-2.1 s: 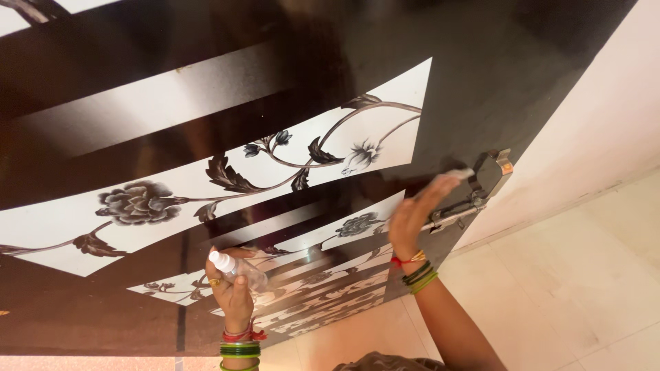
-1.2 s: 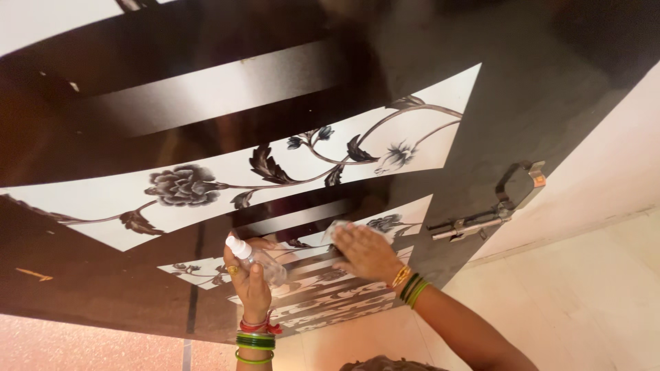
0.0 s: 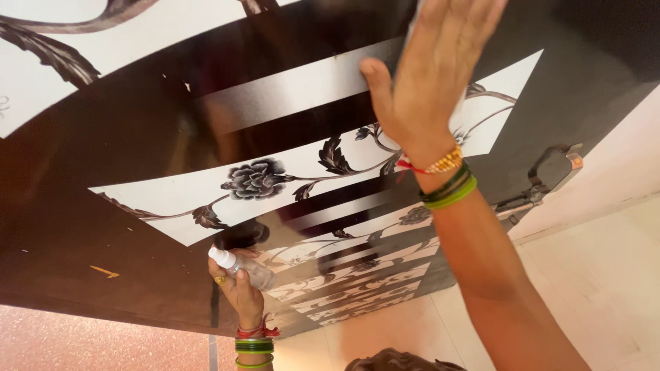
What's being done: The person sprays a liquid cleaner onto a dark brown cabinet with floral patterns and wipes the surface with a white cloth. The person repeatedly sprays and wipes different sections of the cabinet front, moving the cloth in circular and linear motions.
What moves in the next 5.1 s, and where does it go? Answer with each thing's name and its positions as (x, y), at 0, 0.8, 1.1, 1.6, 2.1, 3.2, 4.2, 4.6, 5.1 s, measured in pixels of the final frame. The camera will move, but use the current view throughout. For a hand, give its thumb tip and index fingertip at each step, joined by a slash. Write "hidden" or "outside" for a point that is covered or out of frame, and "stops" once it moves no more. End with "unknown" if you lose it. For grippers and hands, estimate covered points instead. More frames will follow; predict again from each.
small clear spray bottle with white nozzle: (243, 269) (208, 288) (207, 287) (208, 288) (206, 288) (209, 288) (205, 287) (204, 289) (181, 299)
white wiping cloth: (438, 62) (362, 112) (221, 77) (78, 102) (534, 40) (588, 74) (303, 228) (253, 73) (223, 272)
left hand: (242, 269)/(217, 247) (198, 288)/(174, 270) (197, 288)/(176, 266) (199, 292)/(177, 268) (197, 291)/(176, 267) (201, 290)/(179, 270) (197, 290)/(175, 269) (196, 289)/(178, 263) (169, 301)/(148, 275)
right hand: (347, 69)/outside (294, 183)/(333, 125) (179, 177)/(198, 96) (112, 213)/(110, 113) (502, 57)/(570, 17) (659, 25)/outside (314, 257)/(301, 214) (239, 182)/(244, 94) (255, 293)/(218, 274)

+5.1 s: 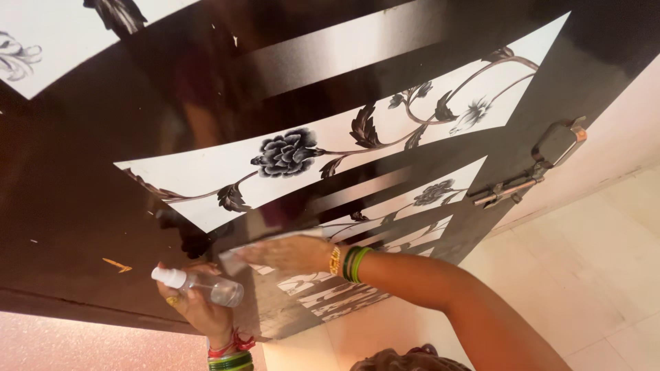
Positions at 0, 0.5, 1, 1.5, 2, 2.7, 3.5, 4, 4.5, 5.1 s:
small clear spray bottle with white nozzle: (200, 285) (209, 279) (234, 261) (264, 253) (266, 247) (274, 246) (347, 225) (348, 226) (345, 226) (349, 221)
white wiping cloth: (239, 258) (362, 102) (340, 238) (513, 89) (470, 169) (528, 120) (434, 135) outside outside outside
left hand: (189, 287)/(162, 263) (203, 279)/(175, 254) (233, 266)/(200, 242) (266, 256)/(235, 234) (266, 251)/(234, 230) (285, 244)/(256, 229) (356, 229)/(335, 205) (355, 229)/(336, 204) (353, 229)/(332, 204) (356, 227)/(334, 198)
right hand: (272, 278)/(236, 258) (344, 183)/(352, 125) (359, 253)/(339, 228) (453, 155)/(495, 106) (444, 194)/(471, 164) (472, 157)/(513, 124) (406, 181)/(434, 128) (619, 58)/outside outside (469, 67)/outside

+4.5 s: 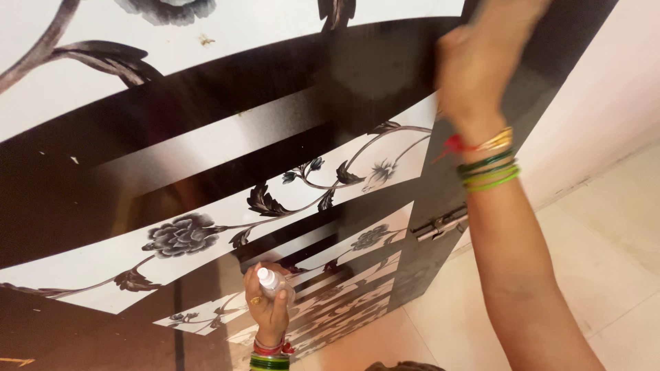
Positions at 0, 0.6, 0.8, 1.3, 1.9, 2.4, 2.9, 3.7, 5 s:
small clear spray bottle with white nozzle: (274, 284) (274, 281) (275, 280) (273, 279) (271, 278) (272, 279) (272, 286) (268, 288) (197, 324)
white wiping cloth: (469, 15) (403, 37) (319, 128) (300, 138) (277, 166) (253, 134) (448, 115) (326, 177) (309, 91)
left hand: (284, 286)/(260, 262) (283, 286)/(257, 258) (282, 285)/(257, 257) (280, 284)/(260, 260) (276, 286)/(255, 256) (279, 284)/(257, 254) (279, 291)/(254, 263) (273, 293)/(251, 263) (200, 325)/(166, 306)
right hand: (453, 46)/outside (347, 133)/(394, 39) (316, 205)/(320, 135) (294, 214)/(296, 144) (285, 227)/(273, 167) (260, 212)/(248, 136) (475, 55)/(522, 19) (310, 234)/(322, 176) (237, 185)/(283, 109)

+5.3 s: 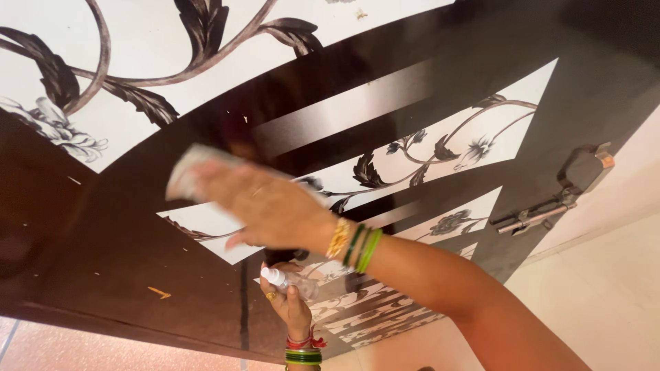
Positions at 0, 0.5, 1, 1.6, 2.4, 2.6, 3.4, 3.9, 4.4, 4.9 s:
small clear spray bottle with white nozzle: (289, 282) (286, 285) (286, 286) (289, 284) (366, 269) stops
white wiping cloth: (198, 170) (469, 58) (337, 154) (587, 128) (655, 87) (563, 157) (572, 178) (572, 192) (412, 215) (610, 132)
left hand: (293, 285)/(266, 263) (289, 291)/(266, 261) (285, 292)/(266, 260) (291, 285)/(280, 259) (377, 270)/(370, 259) (377, 269)/(371, 258) (375, 271)/(350, 239) (375, 268)/(355, 240) (375, 271)/(352, 245) (374, 272)/(352, 246)
right hand: (232, 245)/(202, 171) (432, 97)/(498, 26) (317, 225)/(333, 162) (542, 137)/(597, 118) (605, 108)/outside (638, 106)/outside (545, 184)/(581, 170) (551, 188)/(576, 181) (407, 260)/(414, 218) (555, 152)/(597, 129)

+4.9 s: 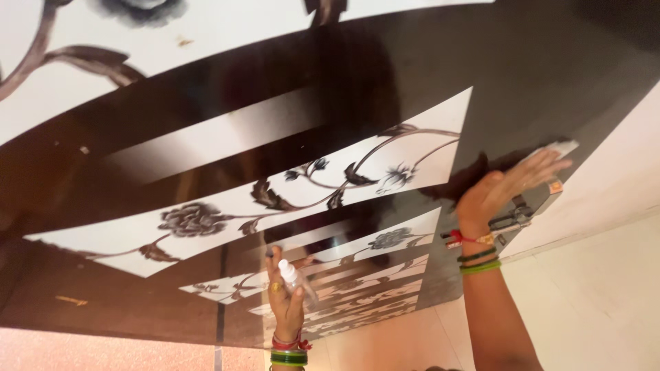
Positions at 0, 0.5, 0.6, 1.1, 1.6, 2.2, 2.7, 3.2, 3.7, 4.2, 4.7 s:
small clear spray bottle with white nozzle: (297, 282) (249, 307) (236, 312) (204, 320) (192, 317) (165, 330) (128, 330) (130, 318) (131, 315) (127, 316) (140, 312)
white wiping cloth: (552, 151) (311, 261) (304, 268) (265, 206) (161, 163) (217, 295) (109, 239) (118, 219) (172, 306) (143, 144) (124, 200)
left hand: (300, 284)/(285, 254) (252, 307)/(224, 275) (240, 312)/(211, 282) (206, 316)/(182, 287) (194, 315)/(200, 298) (167, 328)/(147, 305) (134, 323)/(104, 307) (132, 313)/(112, 297) (133, 312)/(116, 294) (129, 312)/(111, 294) (151, 308)/(123, 292)
right hand: (493, 169)/(541, 146) (318, 290)/(299, 259) (319, 297)/(296, 266) (259, 255)/(251, 203) (181, 236)/(149, 185) (246, 320)/(203, 297) (140, 284)/(106, 237) (131, 273)/(116, 221) (200, 312)/(162, 310) (129, 224)/(139, 162) (135, 265)/(130, 201)

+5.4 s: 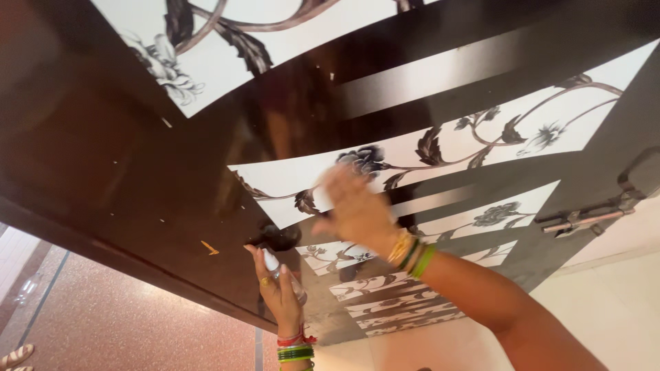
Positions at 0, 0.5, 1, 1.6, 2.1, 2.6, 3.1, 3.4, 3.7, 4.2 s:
small clear spray bottle with white nozzle: (280, 273) (313, 268) (316, 271) (328, 271) (361, 272) (359, 276) (361, 275) (359, 275) (364, 275) (367, 271)
white wiping cloth: (332, 185) (520, 143) (444, 158) (631, 167) (463, 199) (638, 161) (551, 194) (642, 176) (469, 228) outside
left hand: (283, 267)/(261, 248) (318, 265)/(300, 246) (319, 267)/(298, 250) (328, 267)/(306, 250) (361, 266)/(338, 251) (361, 271)/(338, 254) (362, 269)/(340, 252) (362, 269)/(339, 252) (367, 269)/(344, 253) (371, 268)/(348, 250)
right hand: (327, 228)/(335, 191) (459, 180)/(515, 137) (424, 209)/(445, 153) outside (467, 237)/(467, 200) (571, 195)/(624, 166) (522, 223)/(552, 192) (573, 203)/(617, 179) (467, 256)/(469, 217) (601, 116)/outside

